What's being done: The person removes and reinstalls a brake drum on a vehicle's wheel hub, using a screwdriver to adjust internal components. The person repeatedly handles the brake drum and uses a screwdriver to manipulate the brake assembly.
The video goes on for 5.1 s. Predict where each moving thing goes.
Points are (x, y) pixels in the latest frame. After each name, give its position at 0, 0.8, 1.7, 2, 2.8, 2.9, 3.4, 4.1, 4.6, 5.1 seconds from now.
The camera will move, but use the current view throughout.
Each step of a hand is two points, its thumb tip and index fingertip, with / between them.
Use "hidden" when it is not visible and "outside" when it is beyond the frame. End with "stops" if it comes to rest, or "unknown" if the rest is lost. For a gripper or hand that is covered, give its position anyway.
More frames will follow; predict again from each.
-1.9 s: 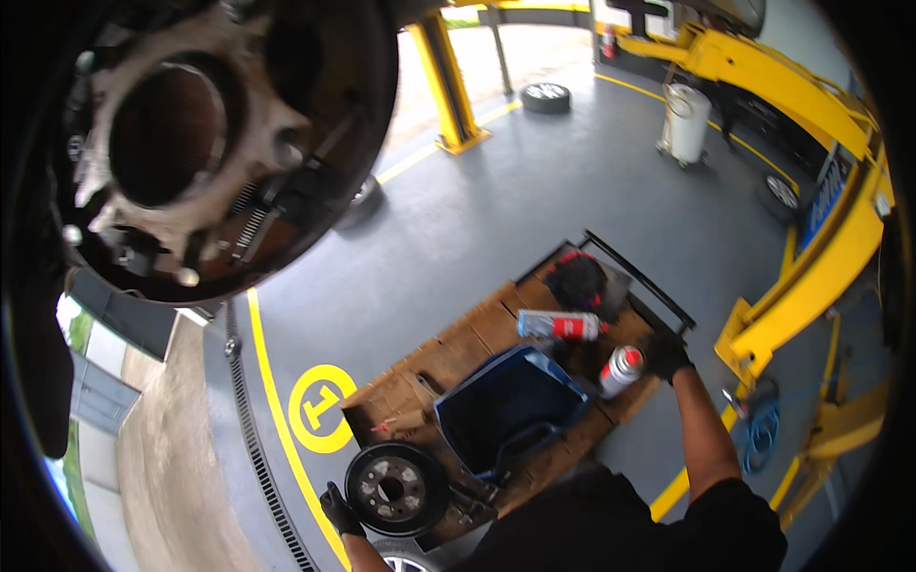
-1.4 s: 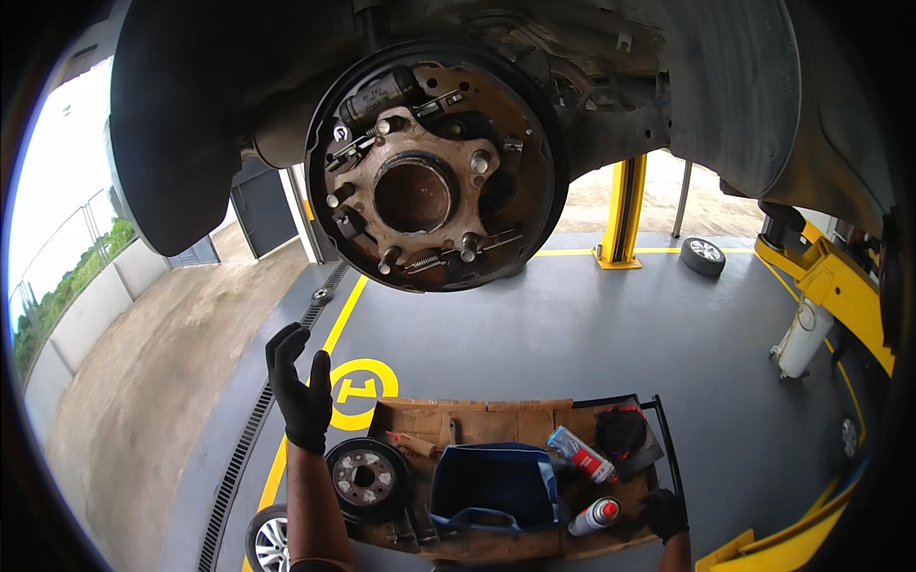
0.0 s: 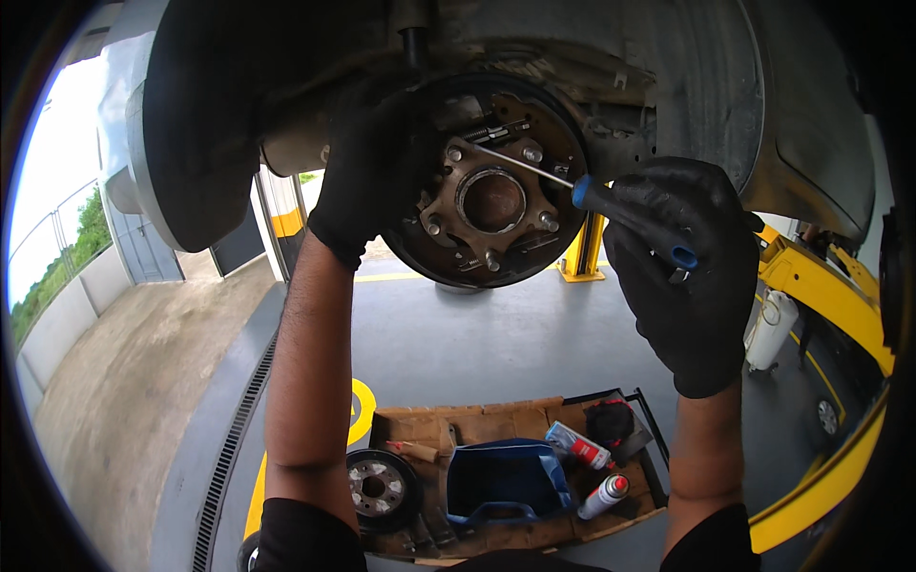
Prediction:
blue-handled screwdriver: (584, 192) (561, 148) (541, 190) (566, 177) (586, 177) (580, 167) (571, 163) (506, 177) (530, 163) (488, 164)
left hand: (429, 132)/(433, 106) (438, 149)/(459, 121) (438, 159)/(447, 135) (439, 159)/(449, 132) (440, 160)/(446, 134) (440, 161)/(447, 133) (438, 160)/(445, 135) (432, 154)/(439, 139) (433, 157)/(441, 140) (444, 157)/(449, 137)
right hand: (621, 226)/(636, 175) (692, 202)/(665, 143) (680, 282)/(630, 259) (708, 241)/(666, 220) (729, 214)/(689, 196) (725, 196)/(679, 187) (716, 221)/(664, 179) (572, 316)/(557, 225) (628, 259)/(616, 175) (488, 308)/(473, 228)

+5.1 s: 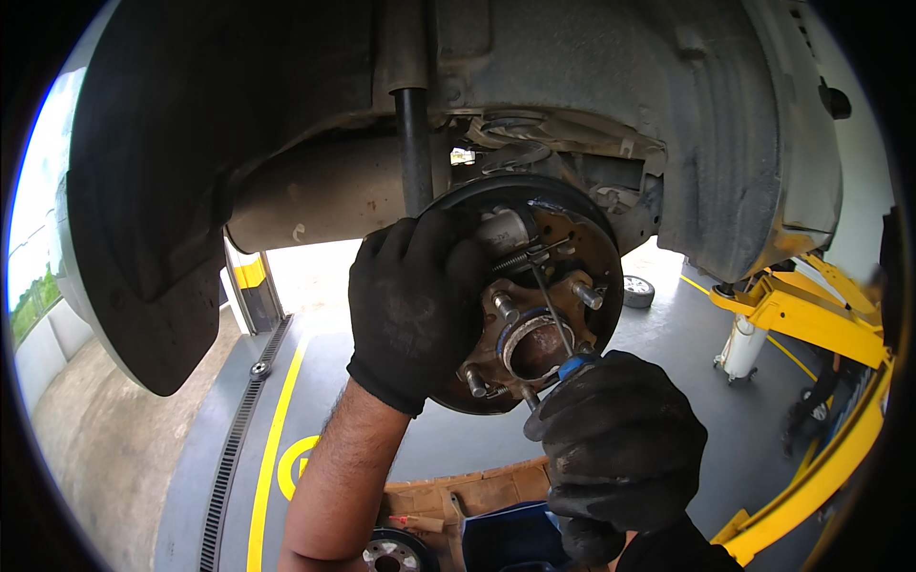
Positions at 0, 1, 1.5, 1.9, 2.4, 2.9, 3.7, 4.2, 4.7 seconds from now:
blue-handled screwdriver: (574, 366) (560, 370) (595, 358) (564, 368) (549, 371) (740, 408) (662, 501) (644, 517) hidden
left hand: (457, 279)/(465, 257) (449, 278)/(457, 260) (451, 279)/(459, 259) (453, 277)/(463, 259) (459, 276)/(468, 263) (453, 277)/(465, 255) (494, 256)/(493, 222) (502, 316)/(490, 284) outside
right hand: (592, 527)/(590, 480) (531, 522)/(522, 488) (568, 512)/(571, 480) (529, 517)/(523, 494) (499, 512)/(492, 499) (768, 459)/(786, 436) (742, 491)/(739, 497) (649, 514)/(655, 514) (609, 495)/(608, 485)

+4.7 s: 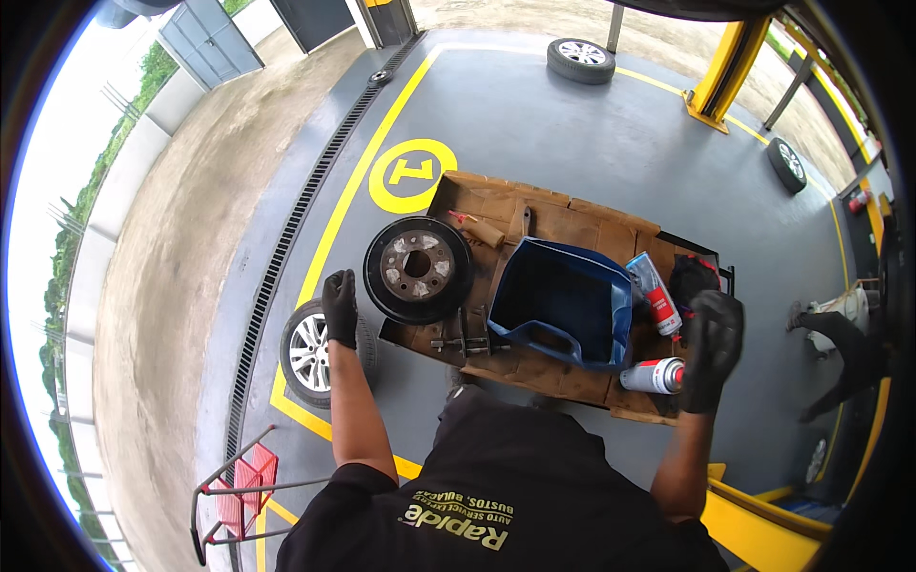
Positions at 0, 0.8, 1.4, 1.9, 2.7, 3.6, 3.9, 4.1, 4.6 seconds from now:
black brake drum: (418, 267) (392, 257) (583, 167) (594, 154) (677, 197) hidden hidden hidden hidden
left hand: (348, 272)/(348, 273) (334, 238)/(346, 226) (466, 110)/(476, 68) (477, 91)/(489, 57) (553, 147)/(549, 96) unknown
right hand: (698, 313)/(704, 298) (433, 241)/(457, 242) (688, 199)/(705, 169) (705, 184)/(723, 154) (793, 249)/(800, 200) unknown

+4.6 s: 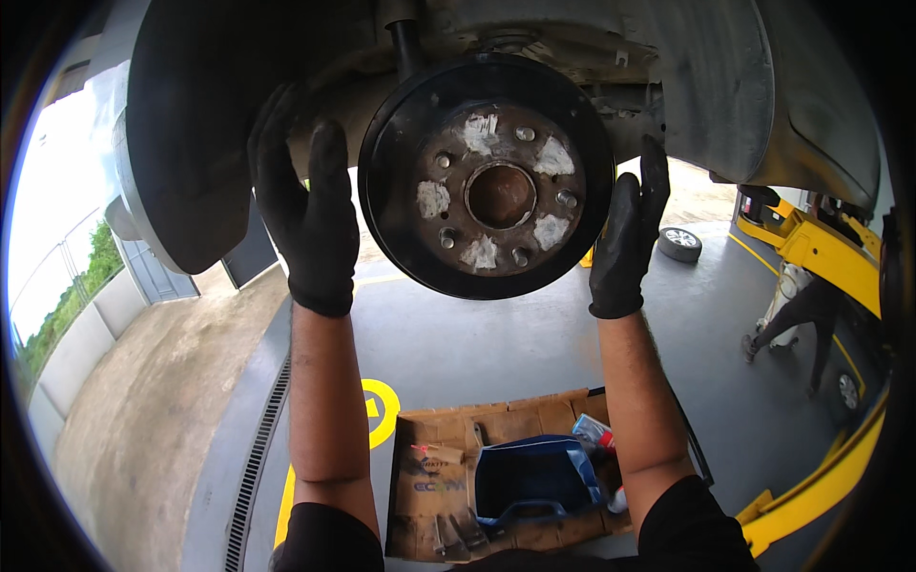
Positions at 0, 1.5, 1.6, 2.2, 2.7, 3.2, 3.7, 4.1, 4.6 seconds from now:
left hand: (322, 128)/(297, 92) (337, 99)/(333, 55) (357, 170)/(347, 128) (389, 137)/(378, 100) (394, 132)/(383, 96) (289, 226)/(262, 151) (358, 185)/(353, 144) (366, 180)/(354, 139) (380, 158)/(355, 122)
right hand: (620, 178)/(648, 142) (613, 240)/(655, 190) (607, 165)/(622, 118) (599, 173)/(599, 131) (592, 173)/(603, 132) (647, 156)/(647, 99) (597, 156)/(601, 114) (605, 163)/(615, 116) (596, 168)/(608, 134)

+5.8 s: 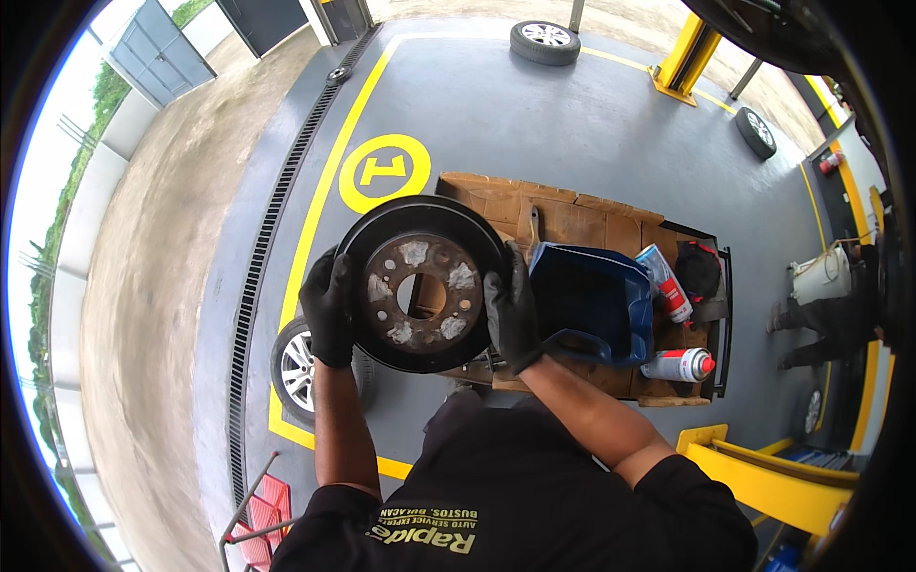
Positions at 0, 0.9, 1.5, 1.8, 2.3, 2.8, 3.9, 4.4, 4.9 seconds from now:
black brake drum: (422, 287) (417, 291) (437, 299) stops
blue-handled screwdriver: hidden hidden (719, 366) (881, 332) hidden hidden hidden hidden hidden
left hand: (343, 260)/(350, 252) (374, 255)/(376, 250) (384, 230)/(367, 218) (448, 37)/outside unknown
right hand: (488, 274)/(504, 245) (725, 366)/(735, 357) (722, 371)/(725, 375) unknown

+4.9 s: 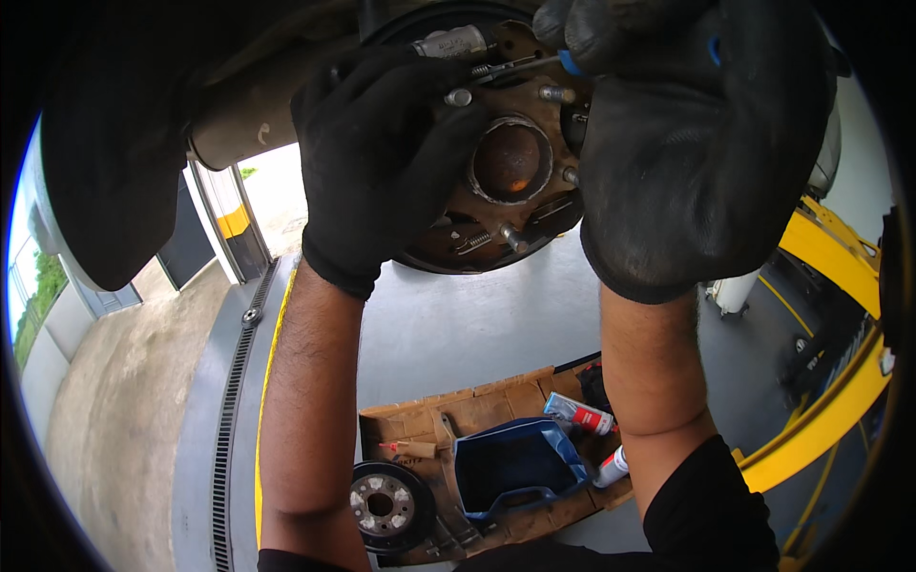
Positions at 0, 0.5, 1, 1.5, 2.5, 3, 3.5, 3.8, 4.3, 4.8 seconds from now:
blue-handled screwdriver: (570, 61) (587, 54) (564, 65) (587, 50) (569, 38) (561, 48) (578, 41) (636, 19) (708, 383) hidden
right hand: (767, 139)/(720, 49) (786, 120)/(743, 39) (785, 150)/(744, 57) (785, 118)/(750, 45) (755, 101)/(730, 49) (758, 119)/(739, 67) (755, 100)/(738, 59) (789, 123)/(777, 87) (741, 370)/(747, 363) (632, 473)/(640, 469)

